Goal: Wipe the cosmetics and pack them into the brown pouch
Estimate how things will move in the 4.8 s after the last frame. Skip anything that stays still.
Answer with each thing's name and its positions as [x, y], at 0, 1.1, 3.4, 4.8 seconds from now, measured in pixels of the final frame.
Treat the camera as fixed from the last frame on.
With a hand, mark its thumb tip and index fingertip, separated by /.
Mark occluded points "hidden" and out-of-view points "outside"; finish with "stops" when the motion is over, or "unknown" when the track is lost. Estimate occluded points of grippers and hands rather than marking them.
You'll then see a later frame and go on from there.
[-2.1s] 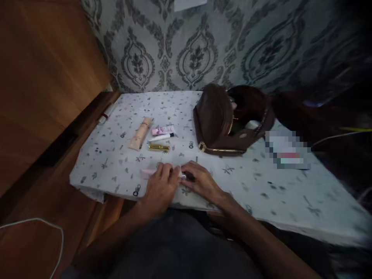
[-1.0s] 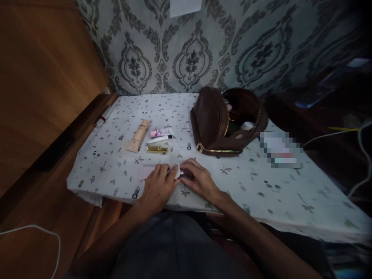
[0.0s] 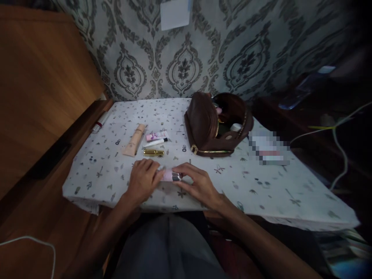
large pale pink tube with silver cap: [164, 176] [180, 143] hidden hidden
white wipe: hidden [190, 188] [203, 116] [200, 122]
left hand: [162, 169]/[160, 171] [181, 158]/[185, 159] [223, 116]/[217, 124] [216, 127]/[211, 126]
right hand: [174, 180]/[171, 172] [189, 161]/[184, 165] unknown

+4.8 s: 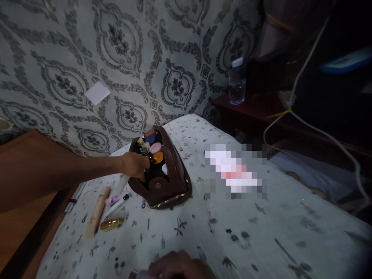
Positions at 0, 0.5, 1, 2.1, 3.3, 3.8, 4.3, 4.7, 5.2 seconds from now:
large pale pink tube with silver cap: hidden [208, 183] [149, 145] [137, 161] [117, 154] [101, 179] [140, 174] [131, 166] [138, 160]
white wipe: [120, 184] [125, 187] [118, 171] [75, 202] [82, 219] [71, 249] [80, 248] [90, 236] [101, 234]
amber bottle with gold cap: hidden hidden [135, 155] [105, 182] [107, 202] [106, 221] [113, 234] [116, 232] [124, 233]
left hand: [142, 179]/[145, 175] [142, 180]/[146, 174] [127, 153]/[131, 153] [93, 177]/[99, 175] [96, 188]/[106, 190] [87, 199]/[102, 195] [98, 204]/[112, 207] [103, 208]/[113, 211] [110, 210]/[120, 213]

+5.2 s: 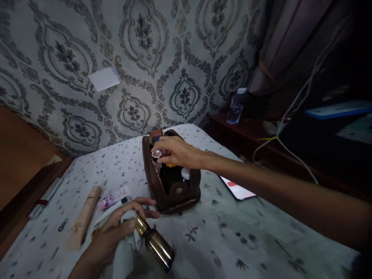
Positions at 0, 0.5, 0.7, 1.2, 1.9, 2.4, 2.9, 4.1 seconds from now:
white wipe: [127, 248] [131, 248] [132, 248] [132, 242] [128, 245] [128, 247] [129, 246] outside
amber bottle with gold cap: [156, 244] [160, 243] [160, 241] [160, 241] [155, 244] [156, 246] [157, 245] [148, 237]
left hand: [138, 218]/[143, 221] [142, 219]/[148, 220] [143, 218]/[149, 220] [141, 217]/[147, 219] [138, 220]/[145, 221] [139, 221]/[146, 222] [139, 221]/[146, 222] [129, 224]/[136, 223]
right hand: [158, 160]/[154, 157] [158, 161]/[156, 159] [157, 162]/[154, 160] [155, 156]/[152, 155] [158, 161]/[153, 154] [164, 162]/[155, 157] [157, 162]/[153, 157] [141, 252]/[153, 254]

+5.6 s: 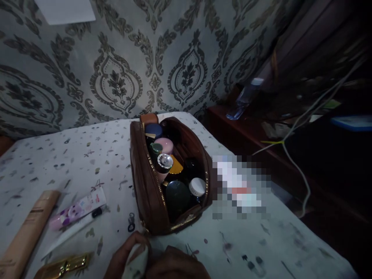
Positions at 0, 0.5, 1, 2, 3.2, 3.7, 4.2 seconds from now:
white wipe: hidden hidden [145, 270] hidden [129, 258] outside outside
amber bottle with gold cap: hidden outside outside [166, 195] [181, 209] hidden hidden

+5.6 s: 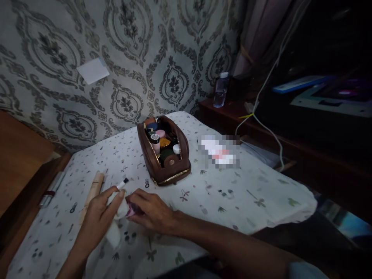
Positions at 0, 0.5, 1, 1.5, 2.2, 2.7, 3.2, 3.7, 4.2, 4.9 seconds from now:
white wipe: [115, 226] [89, 217] [92, 224] [98, 229] [107, 231] [151, 207] [154, 201] [155, 226] hidden hidden
slim white tube with black cap: [118, 188] [110, 193] [114, 187] [108, 196] [127, 209] [149, 183] [159, 195] [170, 195] [186, 153] [175, 137]
small pink and purple patterned tube: [133, 209] [137, 193] [130, 189] stops
left hand: [125, 192]/[119, 204] [99, 186]/[103, 186] [110, 190]/[111, 188] [105, 195]/[109, 193] [110, 183]/[116, 189] [155, 188]/[156, 184] [159, 198]/[161, 198] [167, 207]/[164, 207] [159, 176]/[163, 162] [156, 172]/[158, 162]
right hand: [128, 220]/[123, 206] [134, 200]/[134, 191] [128, 195]/[132, 187] [104, 212]/[112, 213] [133, 217]/[130, 209] [157, 205]/[149, 202] [159, 194]/[160, 194] [175, 193]/[175, 190] [189, 161]/[190, 168] [174, 137]/[173, 139]

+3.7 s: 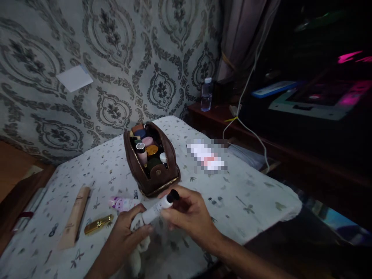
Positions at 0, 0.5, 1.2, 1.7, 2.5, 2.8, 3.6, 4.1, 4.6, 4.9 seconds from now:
white wipe: [138, 248] hidden hidden hidden hidden hidden [73, 237] [90, 226] [69, 255] [63, 274]
slim white tube with black cap: [155, 211] [170, 163] [157, 147] [140, 158] hidden hidden hidden hidden hidden hidden
gold lipstick tube: [99, 225] [99, 225] [99, 225] [99, 225] [99, 225] [99, 225] [99, 225] [98, 218] [87, 249] [88, 247]
left hand: [153, 224]/[151, 223] [145, 188]/[148, 173] [141, 184]/[144, 172] [141, 184]/[144, 174] [139, 190]/[142, 179] [136, 193]/[143, 179] [64, 213]/[68, 206] [92, 223]/[98, 213] [73, 224]/[73, 241] [83, 223]/[80, 239]
right hand: [155, 212]/[158, 206] [172, 173]/[174, 179] [157, 147]/[156, 150] [146, 160]/[138, 157] [145, 159]/[143, 163] [144, 158]/[139, 162] [125, 215]/[123, 221] [93, 230]/[96, 214] [81, 259]/[91, 252] [88, 251]/[88, 247]

